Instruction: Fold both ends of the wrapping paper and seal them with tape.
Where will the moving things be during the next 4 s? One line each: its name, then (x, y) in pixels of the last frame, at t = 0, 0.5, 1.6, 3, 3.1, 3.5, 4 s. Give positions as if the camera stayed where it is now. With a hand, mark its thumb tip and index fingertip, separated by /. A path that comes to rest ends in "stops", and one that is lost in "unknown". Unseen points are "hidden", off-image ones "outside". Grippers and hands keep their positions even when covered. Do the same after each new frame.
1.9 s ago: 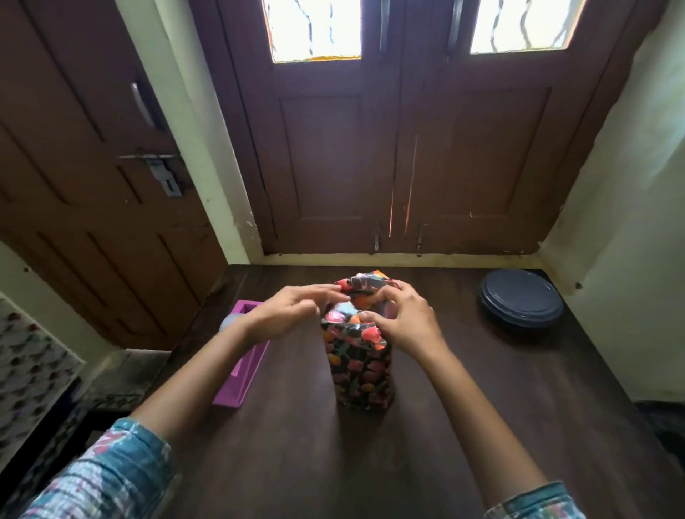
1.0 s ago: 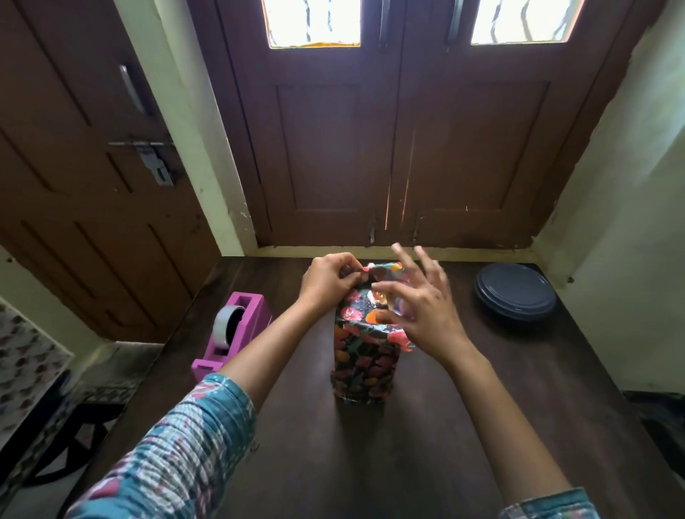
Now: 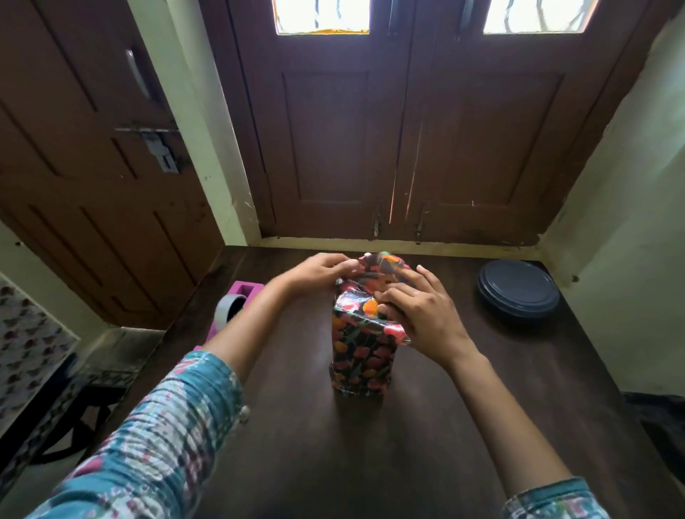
left hand: (358, 264)/(359, 272) (193, 331)/(186, 339) (192, 348)/(191, 352) (382, 282)/(375, 256) (381, 285)/(374, 259) (356, 282)/(334, 247) (368, 272)/(359, 267)
right hand: (382, 303)/(381, 301) (376, 302)/(373, 293) (373, 307)/(372, 293) (368, 302)/(382, 247) stops

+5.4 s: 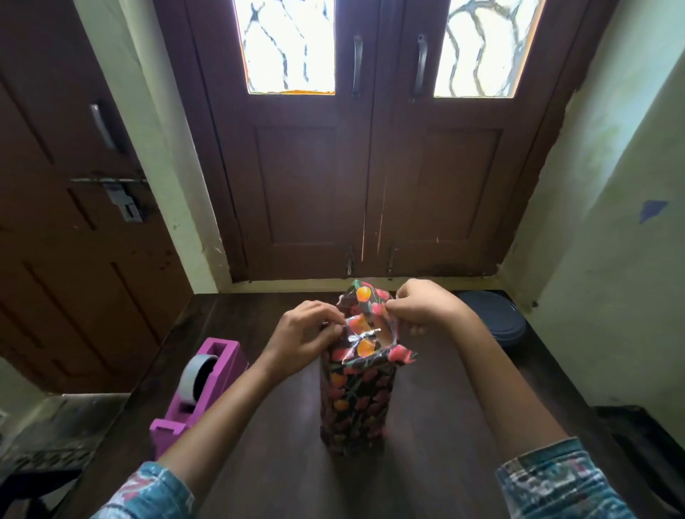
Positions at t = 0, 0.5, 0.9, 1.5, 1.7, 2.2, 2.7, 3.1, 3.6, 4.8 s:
box wrapped in floral paper: (359, 377) (361, 373) (365, 376) (371, 375) (370, 374) (365, 373) (364, 372) (362, 373) (362, 375) (356, 409)
left hand: (340, 322)/(344, 321) (355, 333)/(364, 321) (376, 344)/(385, 334) (375, 328)/(399, 323) (346, 322)/(372, 316) (341, 349)/(360, 336) (338, 358)/(355, 338) (341, 373)/(354, 340) (370, 361)/(374, 350) (362, 372)/(360, 362)
right hand: (388, 304)/(396, 322) (384, 314)/(387, 326) (386, 316)/(389, 329) (402, 320)/(406, 331) (403, 320)/(411, 332) (385, 303)/(389, 328) (393, 358)/(387, 320) (372, 385)/(380, 328) (368, 365)/(372, 332) (357, 389)/(358, 359)

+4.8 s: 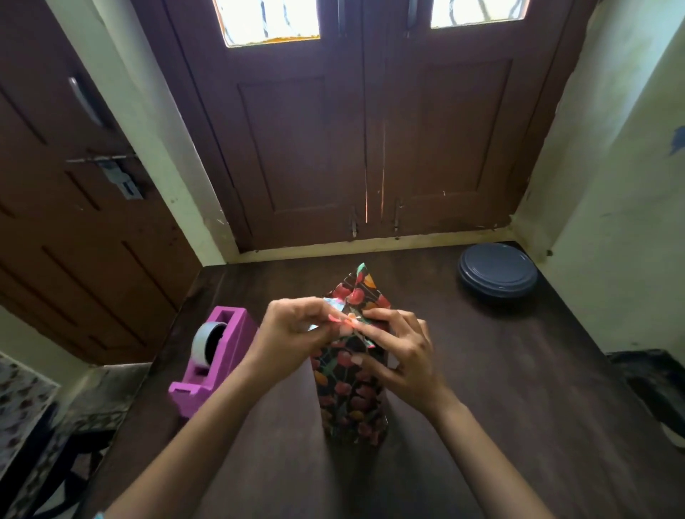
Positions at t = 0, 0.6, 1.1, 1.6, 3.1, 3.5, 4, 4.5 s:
box wrapped in floral paper: (351, 364) (342, 367) (342, 369) (344, 370) (331, 341) stops
left hand: (352, 328)/(351, 319) (332, 307)/(339, 283) (327, 334)/(346, 325) (329, 322)/(349, 318) (340, 280)/(337, 277) (336, 288)/(336, 279) (337, 286)/(334, 279) (179, 343)/(180, 341)
right hand: (353, 346)/(354, 317) (346, 339)/(342, 324) (343, 349)/(362, 293) (350, 352)/(354, 312) (337, 332)/(329, 311) (348, 278)/(328, 288) (341, 316)/(328, 293) (347, 318)/(324, 295)

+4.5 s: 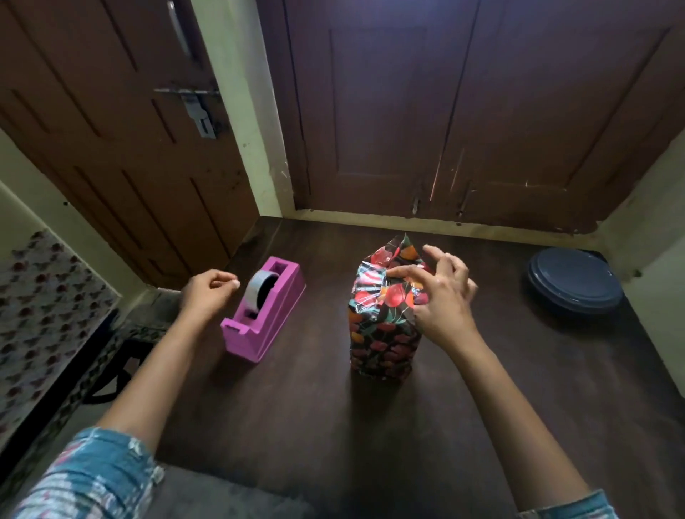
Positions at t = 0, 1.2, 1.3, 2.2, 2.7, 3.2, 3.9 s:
piece of clear tape: hidden (225, 334) (224, 338) (381, 281) (375, 276) hidden hidden
left hand: (237, 285)/(237, 283) (224, 331)/(220, 338) (225, 336)/(220, 343) (395, 285)/(377, 289) (391, 289)/(349, 273) (388, 289)/(371, 278) (392, 296)/(380, 273)
right hand: (408, 297)/(388, 269) (401, 302)/(386, 272) (407, 303)/(386, 272) (398, 311)/(386, 280) (401, 309)/(387, 277) (395, 316)/(385, 281) (391, 313)/(389, 283)

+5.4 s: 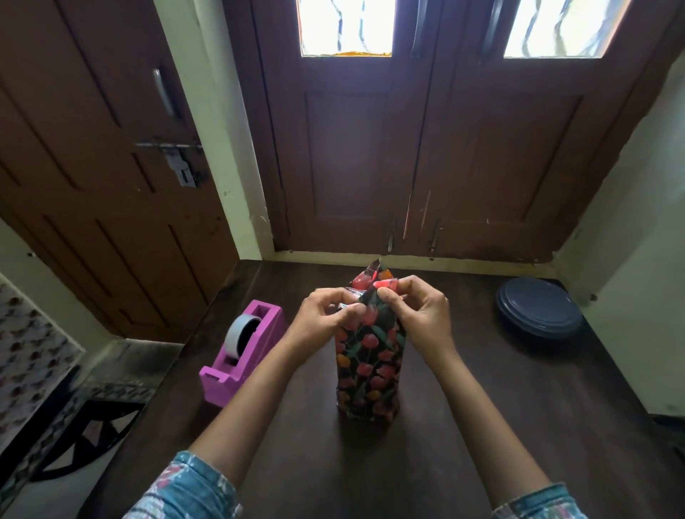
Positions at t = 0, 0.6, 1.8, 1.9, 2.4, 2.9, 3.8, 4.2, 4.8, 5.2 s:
left hand: (366, 305)/(364, 312) (370, 304)/(359, 278) (374, 316)/(371, 302) (374, 316)/(370, 303) (383, 309)/(373, 309) (383, 313)/(371, 309) (339, 296)/(344, 301) (214, 349)/(211, 353) (204, 338)/(211, 342) (194, 379)/(186, 387)
right hand: (378, 287)/(381, 291) (367, 325)/(412, 264) (378, 334)/(379, 299) (380, 335)/(380, 301) (383, 325)/(397, 297) (392, 309)/(400, 299) (377, 333)/(391, 293) (375, 336)/(390, 293) (371, 338)/(391, 297) (369, 336)/(391, 295)

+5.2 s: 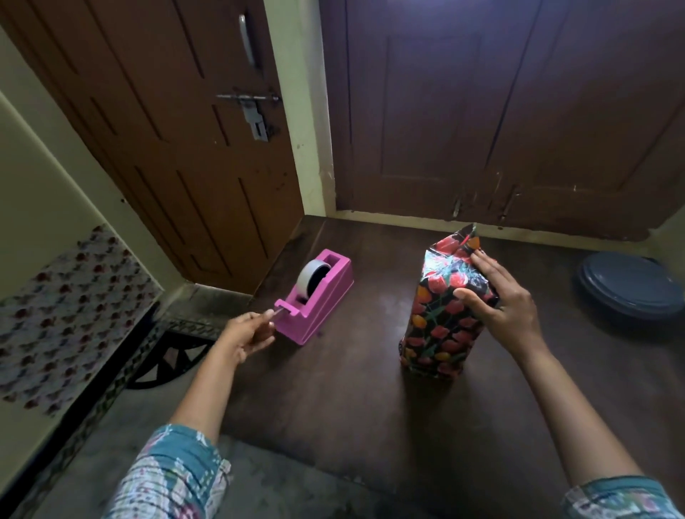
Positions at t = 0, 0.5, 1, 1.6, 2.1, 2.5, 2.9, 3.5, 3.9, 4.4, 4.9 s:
box wrapped in floral paper: (444, 309) (442, 309) (452, 311) (453, 310) (450, 311) (452, 309) (448, 309) (449, 303) (465, 314) (470, 314) (451, 316)
piece of clear tape: (277, 312) (270, 317) (476, 249) hidden hidden hidden hidden hidden hidden hidden hidden
left hand: (273, 314)/(268, 319) (267, 313)/(257, 319) (487, 252)/(468, 259) (485, 267)/(460, 266) (469, 260)/(427, 221) (456, 258)/(439, 263) (458, 260)/(441, 262) (433, 245)/(417, 260) (422, 283)/(436, 282) (439, 281)/(452, 259) (435, 298)/(438, 286)
right hand: (453, 287)/(474, 250) (455, 286)/(473, 249) (447, 294)/(506, 236) (450, 290)/(517, 230) (449, 290)/(517, 230) (459, 282)/(507, 235) (468, 262)/(477, 270) (466, 285)/(494, 268) (440, 295)/(496, 258) (481, 311)/(486, 262) (455, 302)/(460, 291)

